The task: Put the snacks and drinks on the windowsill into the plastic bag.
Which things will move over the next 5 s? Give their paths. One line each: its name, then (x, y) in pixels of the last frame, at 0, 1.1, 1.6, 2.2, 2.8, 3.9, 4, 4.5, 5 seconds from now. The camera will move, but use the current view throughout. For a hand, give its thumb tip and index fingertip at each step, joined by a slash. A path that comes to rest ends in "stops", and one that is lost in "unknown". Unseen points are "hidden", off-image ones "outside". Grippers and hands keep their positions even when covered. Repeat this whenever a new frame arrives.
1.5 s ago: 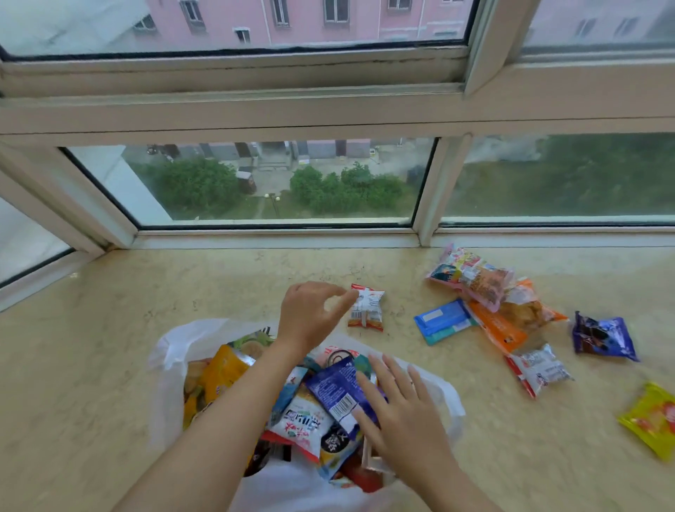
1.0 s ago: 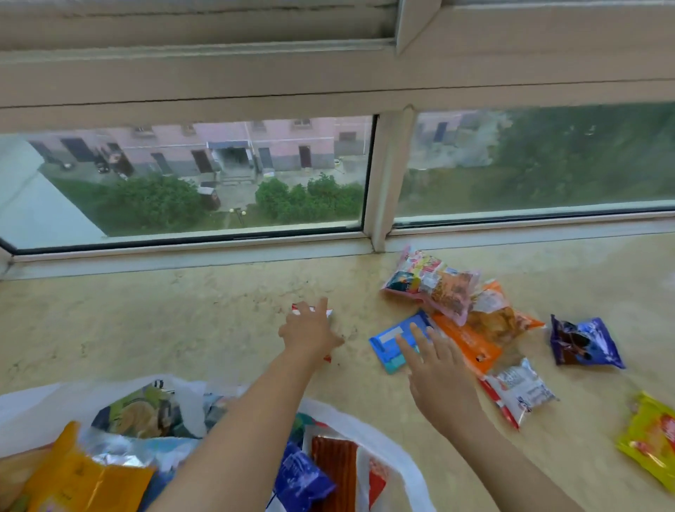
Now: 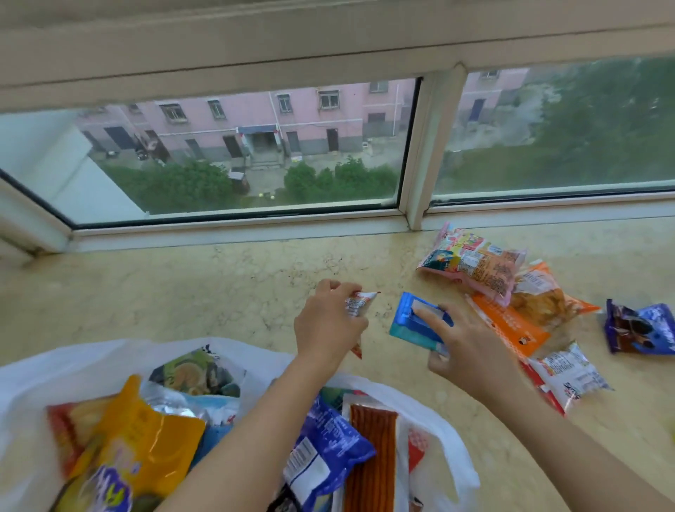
small white and red snack packet: (356, 315) (229, 439) (230, 477) (230, 477) (230, 477) (230, 477) (230, 477) (230, 477) hidden
light blue flat packet: (422, 323) (331, 438) (342, 439) stops
small white snack packet with red edge: (566, 377) (566, 377) (566, 377) (566, 377) (583, 372) (609, 441) (560, 437) (224, 444) (210, 453)
yellow wafer packet with red logo: outside outside outside outside outside outside outside (337, 475) (282, 423)
left hand: (361, 315)/(361, 283) (256, 464)/(236, 396) (389, 465)/(367, 391) (614, 410)/(599, 350) (592, 396)/(588, 347) (591, 503)/(612, 442) (548, 503)/(562, 433) outside/(212, 467) (207, 466)/(187, 396)
right hand: (440, 371)/(419, 319) (299, 486)/(321, 459) outside/(439, 454) outside/(662, 458) outside outside outside outside/(314, 506) outside/(256, 470)

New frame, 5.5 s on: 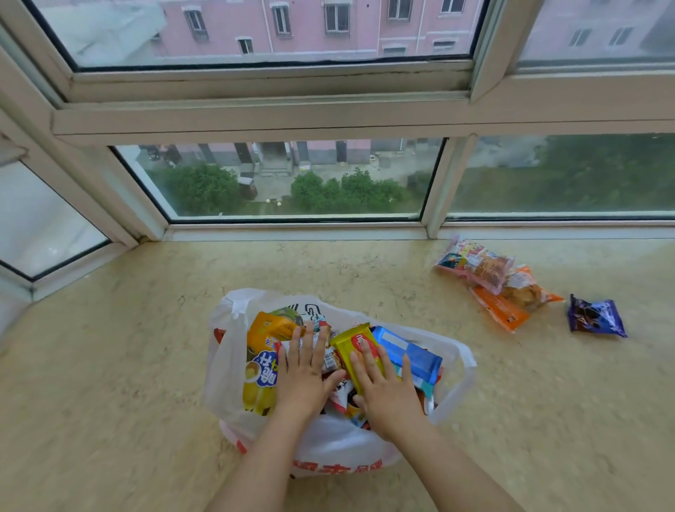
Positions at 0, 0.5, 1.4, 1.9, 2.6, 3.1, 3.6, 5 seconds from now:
small white snack packet with red edge: (325, 357) (320, 376) stops
yellow wafer packet with red logo: (359, 354) (382, 356) stops
orange snack packet: (515, 298) (515, 298) (515, 298) (521, 298) (515, 349) (549, 401) (454, 410) (286, 341)
dark blue cookie packet: (596, 317) (596, 317) (596, 317) (595, 317) (580, 350) (599, 429) (623, 468) (323, 333)
left hand: (340, 359)/(317, 330) (419, 338)/(407, 308) (558, 319)/(550, 285) (550, 309)/(535, 270) (539, 359)/(531, 315) (593, 425)/(568, 349) (505, 451)/(483, 341) (321, 336)/(283, 288)
right hand: (352, 384)/(355, 343) (461, 375)/(462, 352) (575, 349)/(578, 337) (560, 323)/(581, 301) (565, 377)/(570, 358) (599, 470)/(599, 433) outside/(638, 478) (340, 365)/(328, 347)

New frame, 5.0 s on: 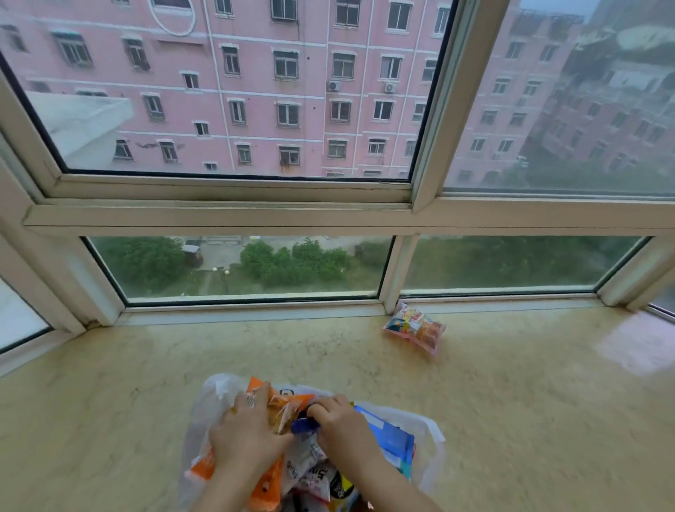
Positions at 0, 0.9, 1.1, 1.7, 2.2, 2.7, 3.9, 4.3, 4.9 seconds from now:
white plastic shopping bag: (311, 449) (311, 449) (310, 449) (317, 468) (320, 479) (322, 482) (323, 477) (323, 477) (311, 483)
orange snack packet: (269, 433) (252, 448) (256, 449) (297, 439) (314, 446) (304, 462) (321, 428) (321, 420) (321, 420)
dark blue cookie packet: (307, 420) (295, 404) (295, 404) hidden hidden hidden hidden hidden hidden
left hand: (308, 424)/(267, 376) (274, 434)/(237, 387) (278, 433)/(240, 386) (321, 424)/(292, 376) (336, 450)/(322, 392) (323, 471)/(330, 415) (343, 422)/(336, 392) (286, 464)/(279, 431) outside
right hand: (324, 454)/(312, 435) (324, 387)/(316, 371) (331, 388)/(321, 396) (343, 387)/(334, 387) (387, 408)/(382, 411) (355, 395)/(354, 408) (346, 401)/(342, 400) outside outside

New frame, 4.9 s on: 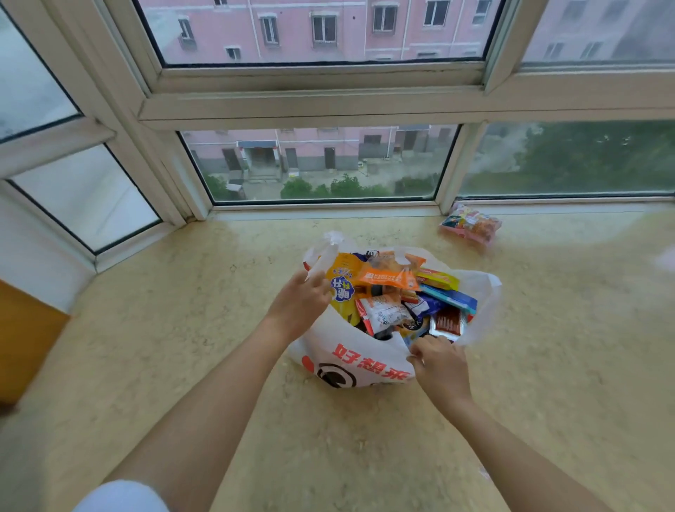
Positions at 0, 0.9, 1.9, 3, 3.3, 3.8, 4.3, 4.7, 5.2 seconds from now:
white plastic shopping bag: (385, 317) (376, 303) (376, 303) (376, 303) (390, 325) (387, 321) (390, 318) (388, 322) (385, 322)
pink snack packet: (470, 225) (470, 225) (457, 242) (439, 236) (394, 269) (368, 297) (374, 304) stops
left hand: (292, 309)/(302, 313) (499, 235)/(470, 220) (462, 252)/(445, 250) (388, 258)/(384, 219) (332, 265)/(330, 239) (352, 252)/(360, 250) (349, 242)/(347, 254) (375, 285)/(375, 280) (365, 252)/(358, 260)
right hand: (414, 369)/(416, 364) (493, 260)/(499, 236) (457, 251)/(466, 234) (449, 258)/(463, 224) (404, 295)/(413, 252) (357, 316)/(353, 286) (434, 306)/(427, 272) (487, 307)/(491, 276) (477, 278)/(478, 288)

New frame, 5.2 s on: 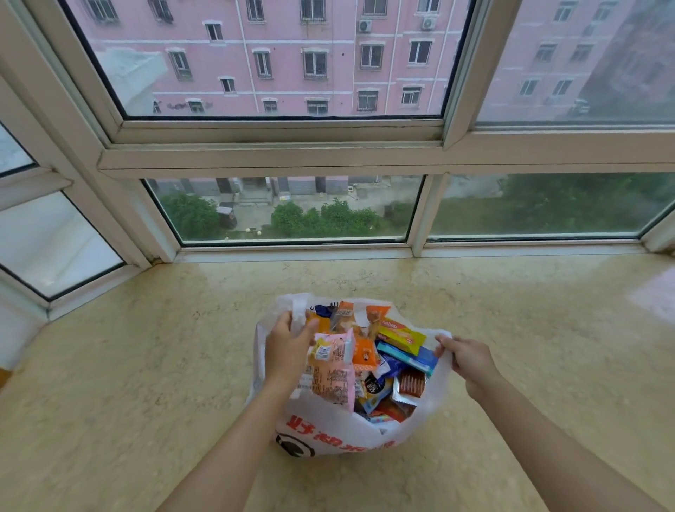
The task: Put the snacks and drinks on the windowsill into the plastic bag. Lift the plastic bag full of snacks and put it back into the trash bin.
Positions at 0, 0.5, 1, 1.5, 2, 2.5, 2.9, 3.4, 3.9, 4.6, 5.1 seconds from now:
white plastic shopping bag: (348, 380) (334, 375) (320, 386) (316, 405) (304, 436) outside outside hidden hidden hidden hidden
light blue flat packet: (408, 357) (383, 344) (365, 354) hidden hidden hidden hidden hidden hidden hidden hidden
yellow wafer packet with red logo: (400, 335) (384, 331) (363, 339) hidden hidden hidden hidden hidden hidden hidden hidden
orange snack packet: (360, 333) (336, 336) (312, 358) (313, 377) (298, 413) outside outside hidden hidden hidden hidden
pink snack packet: (330, 367) (300, 367) (279, 397) (288, 437) (267, 496) outside outside hidden hidden hidden hidden
left hand: (315, 318)/(308, 326) (252, 262)/(267, 269) (218, 283)/(233, 289) (274, 325)/(283, 317) (182, 355)/(220, 353) outside unknown
right hand: (436, 340)/(436, 353) (427, 282)/(421, 287) (392, 283)/(384, 291) (341, 325)/(328, 327) (361, 334)/(348, 330) (310, 490)/(286, 503) outside unknown

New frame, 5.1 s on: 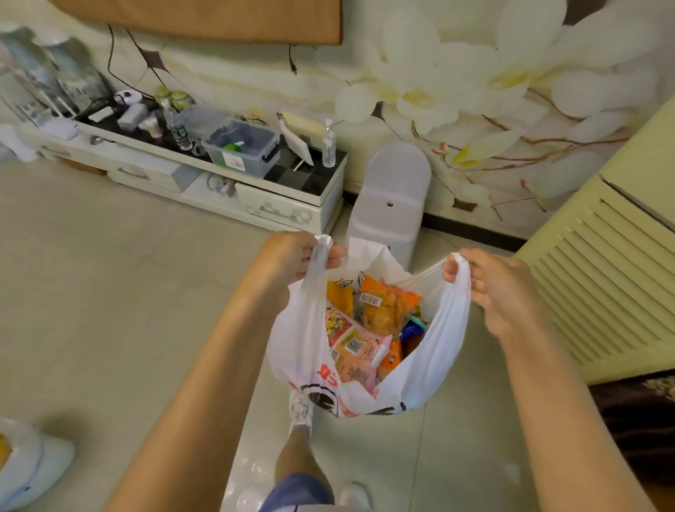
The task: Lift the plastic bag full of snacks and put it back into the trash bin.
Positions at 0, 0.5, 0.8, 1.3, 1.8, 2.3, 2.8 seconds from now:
white plastic shopping bag: (367, 333) (354, 186) (370, 152) (387, 119) (394, 124) (398, 130) (399, 131)
orange snack packet: (385, 310) (364, 171) (382, 140) (394, 108) (401, 115) (403, 122) (404, 122)
pink snack packet: (355, 348) (340, 183) (361, 149) (380, 117) (390, 124) (394, 132) (394, 133)
left hand: (315, 241)/(338, 248) (333, 129)/(347, 138) (353, 107)/(361, 116) (373, 93)/(378, 98) (388, 108)/(388, 111) (392, 111)/(391, 112) (387, 115)/(384, 117)
right hand: (453, 256)/(451, 261) (422, 158)/(424, 160) (420, 136)/(426, 135) (430, 108)/(427, 112) (424, 118)/(426, 115) (423, 122)/(427, 127) (424, 126)/(427, 126)

